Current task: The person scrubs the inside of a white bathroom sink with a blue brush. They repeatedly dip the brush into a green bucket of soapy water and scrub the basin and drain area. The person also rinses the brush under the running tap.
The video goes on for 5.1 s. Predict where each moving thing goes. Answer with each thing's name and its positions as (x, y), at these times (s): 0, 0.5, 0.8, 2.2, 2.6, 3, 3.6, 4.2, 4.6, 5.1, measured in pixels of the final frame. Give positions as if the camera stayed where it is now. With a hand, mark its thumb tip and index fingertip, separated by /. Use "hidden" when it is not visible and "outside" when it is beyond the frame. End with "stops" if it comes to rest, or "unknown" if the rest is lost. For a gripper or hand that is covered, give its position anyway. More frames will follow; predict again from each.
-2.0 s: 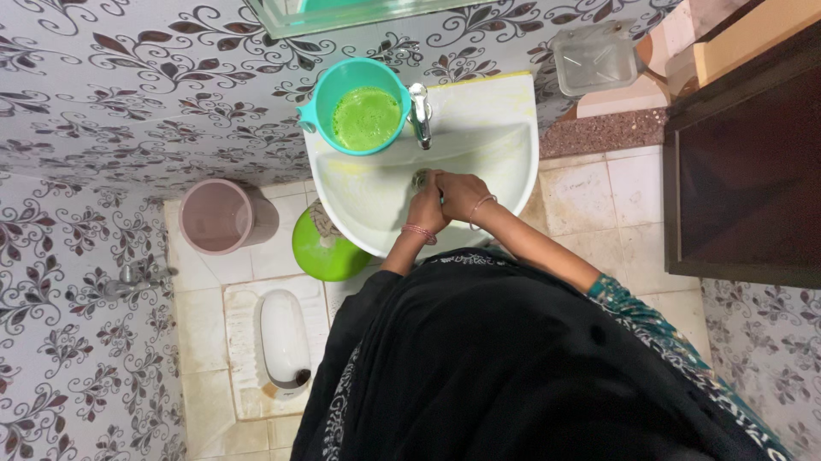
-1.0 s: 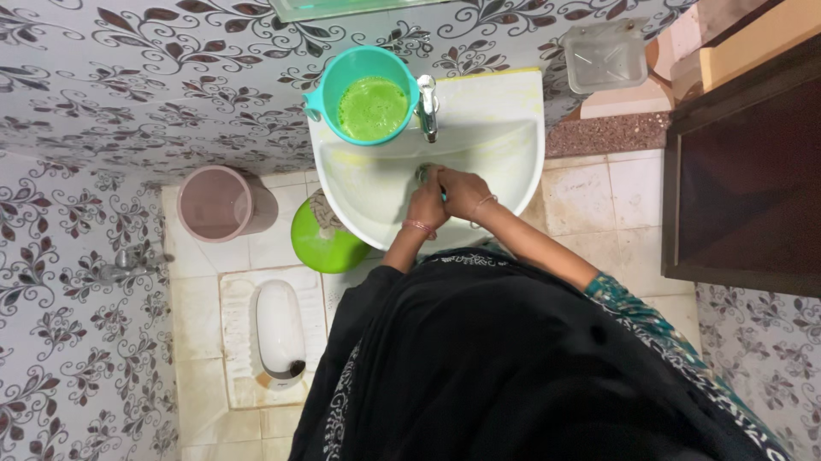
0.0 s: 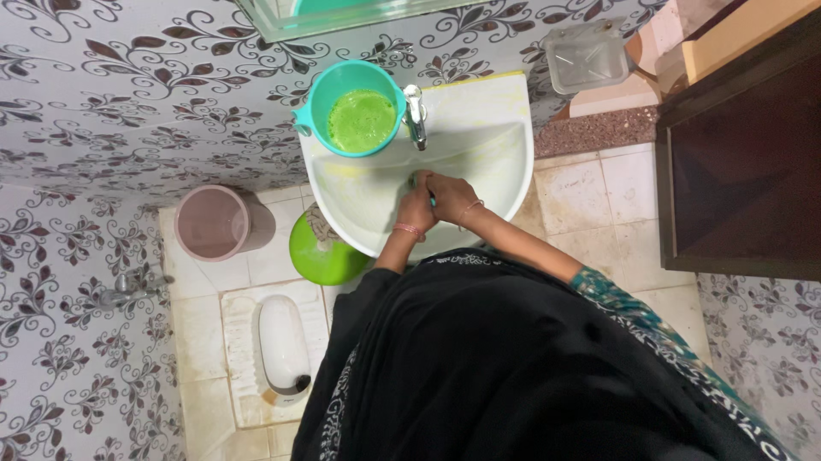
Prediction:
turquoise scrub brush: (426, 193) (424, 192) (428, 194) (432, 203) (408, 193) (390, 181) (400, 196) (394, 193) (479, 170) (485, 186)
left hand: (441, 203)/(431, 173) (439, 200)/(428, 170) (447, 204)/(433, 172) (439, 209)/(434, 184) (437, 191)/(428, 178) (421, 171)/(418, 165) (426, 182)/(422, 168) (409, 205)/(390, 192) (462, 197)/(454, 181) (462, 190)/(451, 177)
right hand: (431, 202)/(429, 191) (428, 201)/(427, 189) (433, 201)/(433, 190) (436, 215)/(430, 198) (428, 197)/(425, 174) (420, 186)/(418, 172) (426, 191)/(419, 175) (398, 217)/(393, 209) (434, 195)/(437, 193) (442, 197)/(447, 193)

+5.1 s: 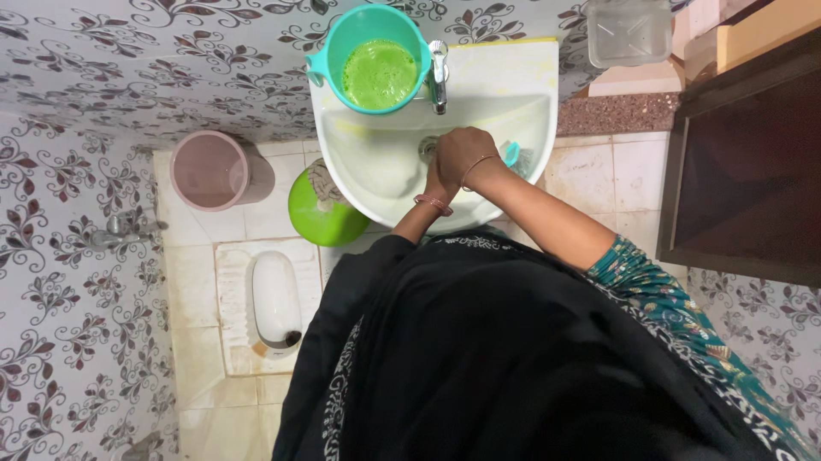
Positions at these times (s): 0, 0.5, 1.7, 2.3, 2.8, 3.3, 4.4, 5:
turquoise scrub brush: (495, 159) hidden (434, 170) (436, 178) (434, 179) (432, 178) (431, 179) (428, 171)
left hand: (470, 162)/(460, 147) (474, 169)/(458, 152) (445, 164)/(436, 158) (441, 177)/(436, 168) (446, 175)/(434, 169) (444, 184)/(433, 169) (439, 190)/(431, 180) (436, 175)/(431, 168)
right hand: (450, 165)/(456, 161) (453, 172)/(454, 165) (430, 167)/(425, 161) (435, 179)/(434, 172) (436, 167)/(434, 166) (432, 162)/(430, 158) (435, 185)/(431, 170) (429, 174)/(425, 162)

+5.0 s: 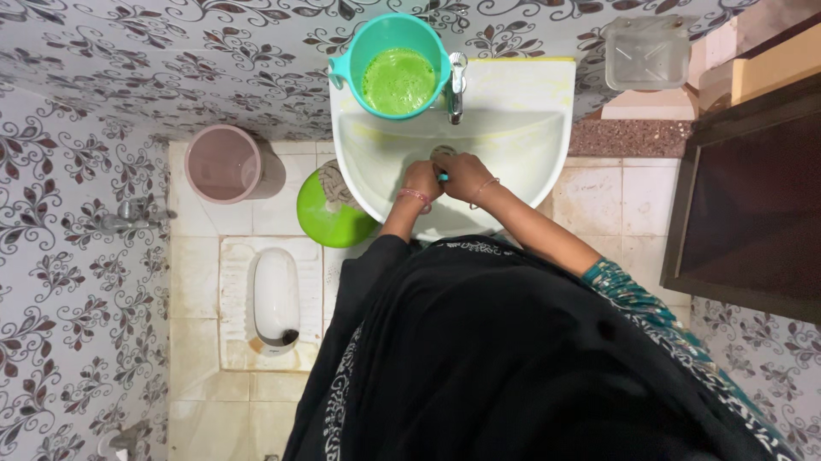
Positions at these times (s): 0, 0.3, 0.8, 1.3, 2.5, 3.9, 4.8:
turquoise scrub brush: (440, 179) (449, 191) (453, 191) (448, 186) (445, 183) (427, 170) (410, 157)
left hand: (447, 184)/(442, 177) (455, 203)/(447, 187) (458, 199)/(455, 186) (450, 196)/(453, 182) (453, 190)/(449, 181) (441, 185)/(436, 170) (426, 162)/(430, 157)
right hand: (441, 182)/(438, 170) (456, 198)/(451, 179) (459, 193)/(456, 181) (452, 190)/(448, 178) (442, 185)/(443, 178) (435, 182)/(434, 168) (434, 172)/(435, 160)

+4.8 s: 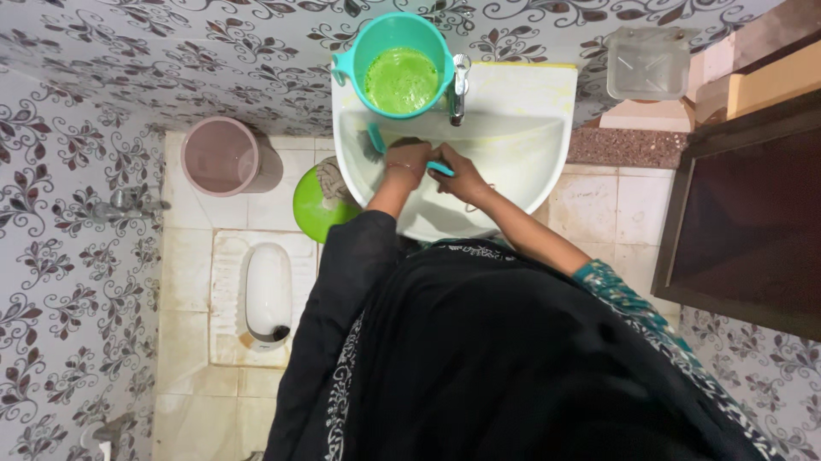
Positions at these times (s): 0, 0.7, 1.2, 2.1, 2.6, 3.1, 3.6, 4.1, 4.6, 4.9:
turquoise scrub brush: (407, 156) (439, 187) (441, 186) (438, 174) (440, 169) (444, 167) (446, 162) (480, 154) (449, 137) (520, 129)
left hand: (423, 163)/(426, 158) (449, 197)/(443, 179) (448, 191)/(445, 181) (446, 188)/(443, 182) (446, 182)/(446, 177) (457, 177)/(452, 169) (461, 169)/(462, 160) (497, 159)/(499, 149) (467, 145)/(469, 141) (518, 138)/(518, 127)
right hand: (431, 172)/(432, 161) (441, 184)/(438, 176) (447, 188)/(440, 181) (443, 190)/(440, 181) (443, 184)/(440, 176) (456, 180)/(446, 172) (458, 172)/(444, 164) (505, 162)/(485, 157) (487, 155)/(467, 156) (534, 125)/(525, 127)

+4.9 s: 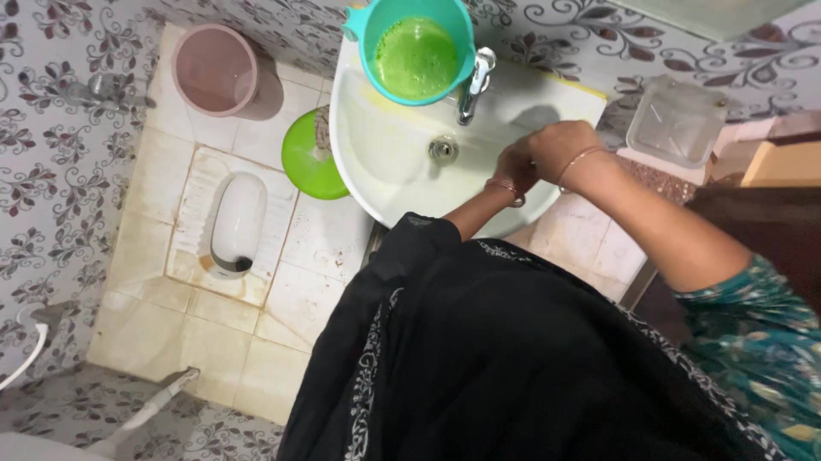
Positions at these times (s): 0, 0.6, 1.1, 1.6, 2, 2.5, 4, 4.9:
turquoise scrub brush: (529, 156) (427, 134) (481, 146) (484, 153) (455, 166) (439, 161) (409, 155) (414, 167)
left hand: (527, 163)/(531, 151) (446, 147)/(446, 138) (492, 146)/(492, 143) (491, 168)/(491, 156) (465, 168)/(461, 157) (450, 160)/(453, 156) (424, 174)/(427, 156) (426, 186)/(422, 173)
right hand: (537, 159)/(528, 158) (466, 170)/(451, 165) (496, 161)/(497, 161) (478, 174)/(481, 167) (452, 168)/(452, 163) (427, 176)/(433, 168) (388, 165)/(389, 150) (404, 166)/(406, 160)

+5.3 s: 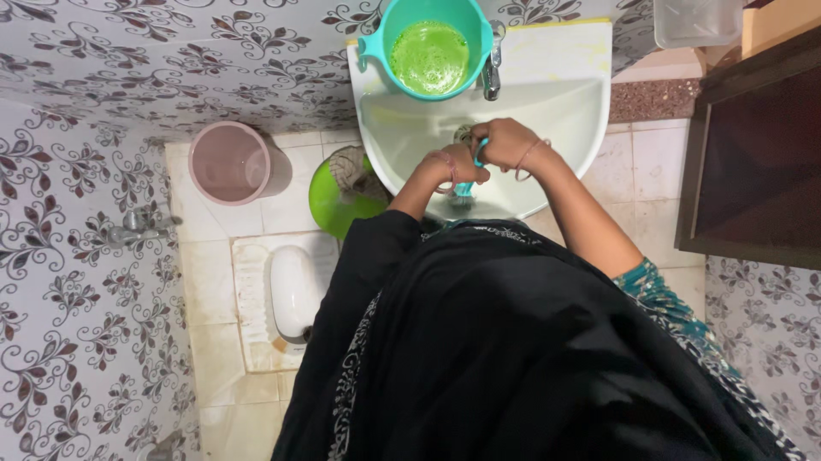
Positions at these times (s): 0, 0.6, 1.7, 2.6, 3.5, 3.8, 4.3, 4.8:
left hand: (479, 177)/(467, 173) (487, 170)/(479, 158) (481, 169)/(474, 153) (475, 166)/(470, 151) (479, 171)/(473, 152) (471, 183)/(469, 173) (476, 177)/(468, 156) (474, 175)/(469, 152)
right hand: (482, 158)/(477, 155) (477, 158)/(472, 152) (471, 170)/(468, 160) (474, 166)/(469, 157) (478, 168)/(473, 160) (476, 179)/(471, 170) stops

